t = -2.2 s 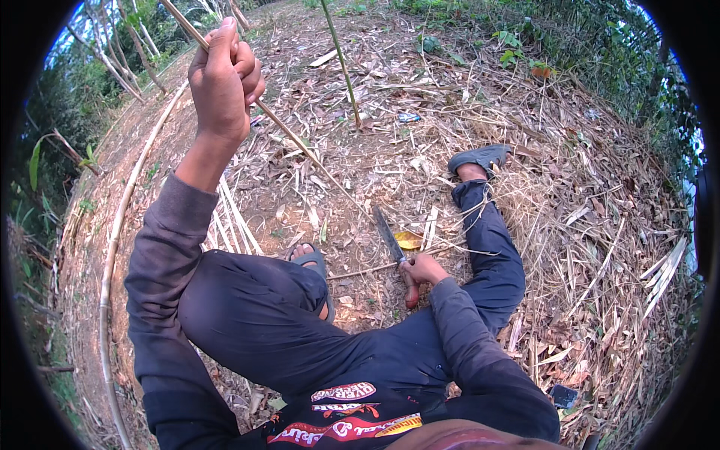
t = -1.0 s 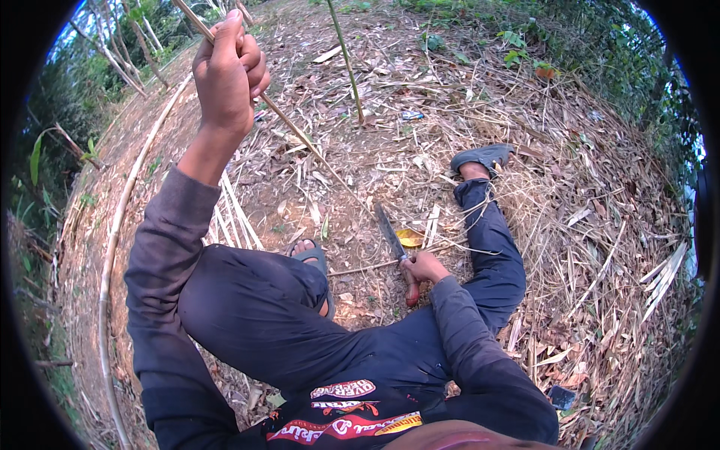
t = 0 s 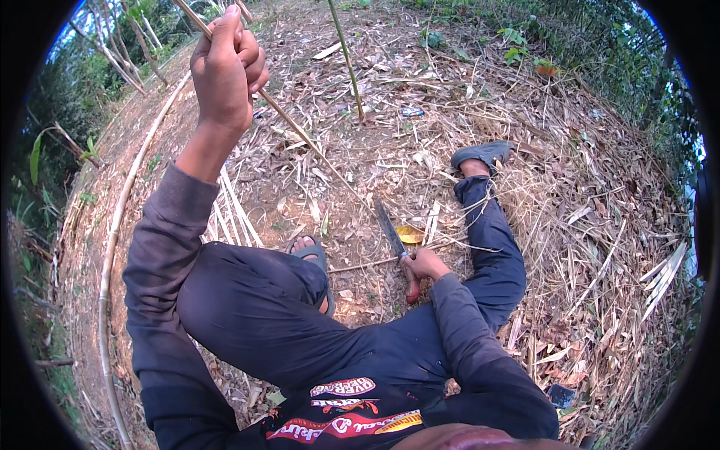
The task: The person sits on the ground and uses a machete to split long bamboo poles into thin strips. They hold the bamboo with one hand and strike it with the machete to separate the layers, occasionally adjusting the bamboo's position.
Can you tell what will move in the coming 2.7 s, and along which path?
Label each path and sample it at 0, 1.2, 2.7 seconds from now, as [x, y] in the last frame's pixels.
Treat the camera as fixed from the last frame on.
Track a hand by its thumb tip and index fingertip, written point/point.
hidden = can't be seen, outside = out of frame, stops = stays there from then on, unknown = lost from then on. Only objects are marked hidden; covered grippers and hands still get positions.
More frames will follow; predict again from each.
machete with wooden handle: [396, 242] [398, 245] [356, 227]
long flat bamboo strip: [280, 110] [294, 123] [285, 132]
left hand: [233, 9]/[231, 44] outside/[235, 32] [223, 1]/[227, 34]
right hand: [402, 258]/[414, 263] [395, 258]/[396, 258] [360, 256]/[364, 247]

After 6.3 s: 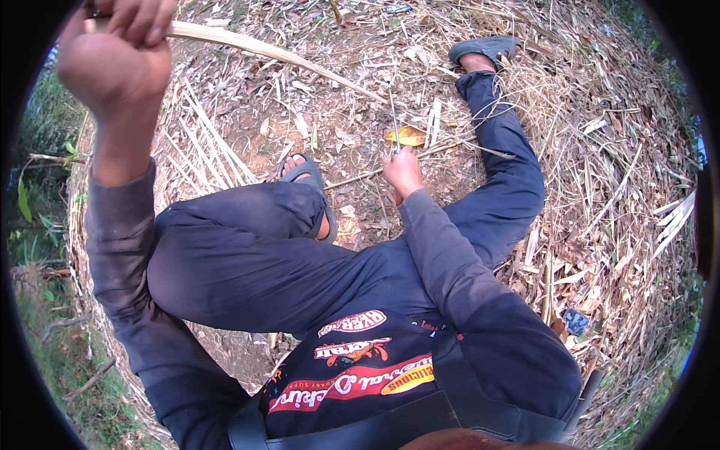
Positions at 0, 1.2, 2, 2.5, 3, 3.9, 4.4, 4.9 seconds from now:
machete with wooden handle: [396, 135] [408, 121] [408, 121] [419, 136] [421, 129] [263, 160] [291, 173] [374, 76]
long flat bamboo strip: [248, 44] [211, 44] [310, 5] outside [226, 6] [304, 130] [323, 130] [343, 137]
right hand: [391, 157]/[405, 154] [398, 125]/[428, 100] [323, 81]/[320, 60] [416, 161]/[431, 145] [418, 153]/[423, 153] [339, 169]/[339, 146] [359, 131]/[369, 139] [425, 122]/[434, 116]

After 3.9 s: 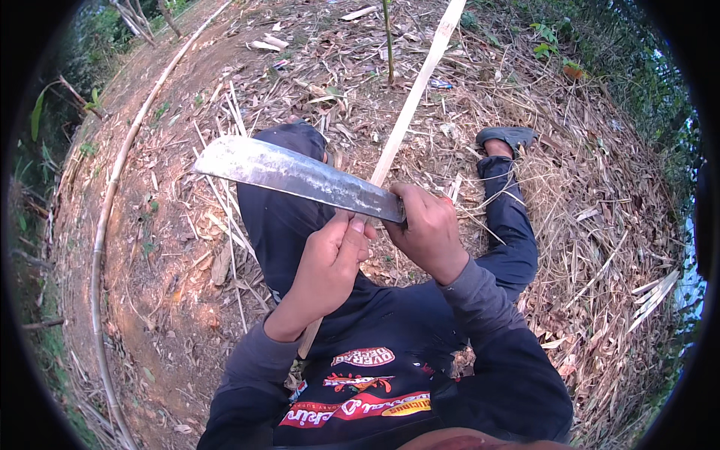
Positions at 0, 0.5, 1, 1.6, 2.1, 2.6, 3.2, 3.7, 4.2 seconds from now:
machete with wooden handle: [321, 182] [343, 202] [420, 139] [450, 124] [448, 129] [423, 164] [385, 143] [436, 122] [438, 132]
long flat bamboo strip: [384, 166] [396, 171] [401, 183] [427, 192] [426, 195] [386, 214] [302, 99] hidden hidden
left hand: [361, 219]/[370, 232] [374, 232]/[379, 246] [365, 252]/[369, 267] [383, 269]/[385, 285] [384, 264]/[385, 280] [337, 254]/[350, 273] unknown
right hand: [388, 209]/[397, 190] [412, 181]/[421, 190] [454, 187]/[463, 184] [461, 174]/[470, 177] [467, 166]/[477, 164] [432, 198]/[439, 206] [386, 187]/[389, 184] [446, 154]/[422, 163] [434, 149]/[427, 166]

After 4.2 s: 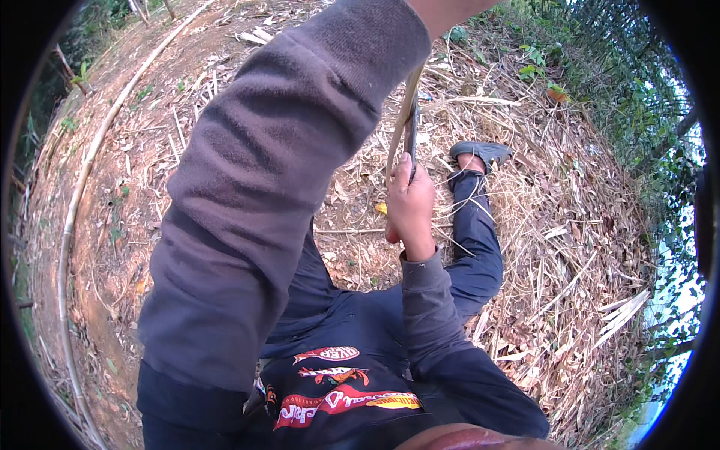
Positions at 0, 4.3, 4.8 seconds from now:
machete with wooden handle: [412, 141] [392, 209] [391, 182]
right hand: [406, 156]/[398, 174] [385, 218]/[385, 232] [388, 212]/[386, 223]

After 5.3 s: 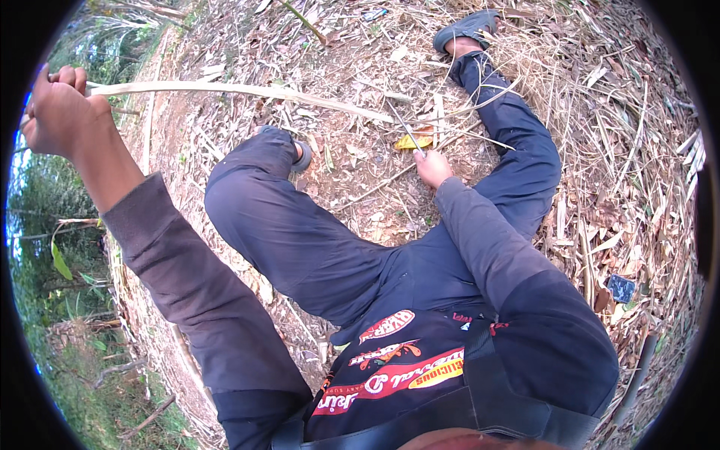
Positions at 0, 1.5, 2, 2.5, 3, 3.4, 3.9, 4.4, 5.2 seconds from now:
machete with wooden handle: [409, 135] [387, 134] [396, 152] [401, 144] [380, 152] [565, 81] [401, 121] [364, 69] [372, 89]
long flat bamboo strip: [231, 88] [214, 108] [207, 104] [199, 100] [189, 94] [216, 57] [189, 71] [207, 98] [213, 111]
right hand: [416, 150]/[424, 166] [395, 158]/[404, 148] [400, 169]/[409, 178] [405, 162]/[417, 171] [402, 184]/[409, 186] [460, 150]/[424, 98] [412, 142]/[413, 153] [376, 118]/[385, 126] [384, 123]/[392, 140]

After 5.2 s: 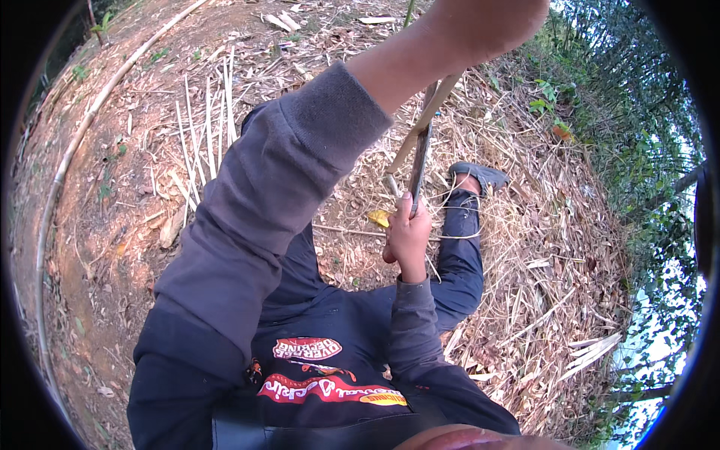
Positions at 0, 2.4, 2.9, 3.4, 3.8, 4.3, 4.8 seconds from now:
machete with wooden handle: [420, 166] [400, 198] [390, 207] [402, 215] [402, 202] [589, 304] [432, 196]
long flat bamboo strip: [433, 105] [439, 96] [397, 68] [391, 61] [400, 69] [443, 84] [498, 93]
right hand: [406, 193]/[398, 207] [396, 207]/[396, 219] [382, 220]/[380, 232] [387, 240]/[386, 248] [382, 235]/[385, 238] [565, 304]/[535, 255] [421, 229]/[411, 239]

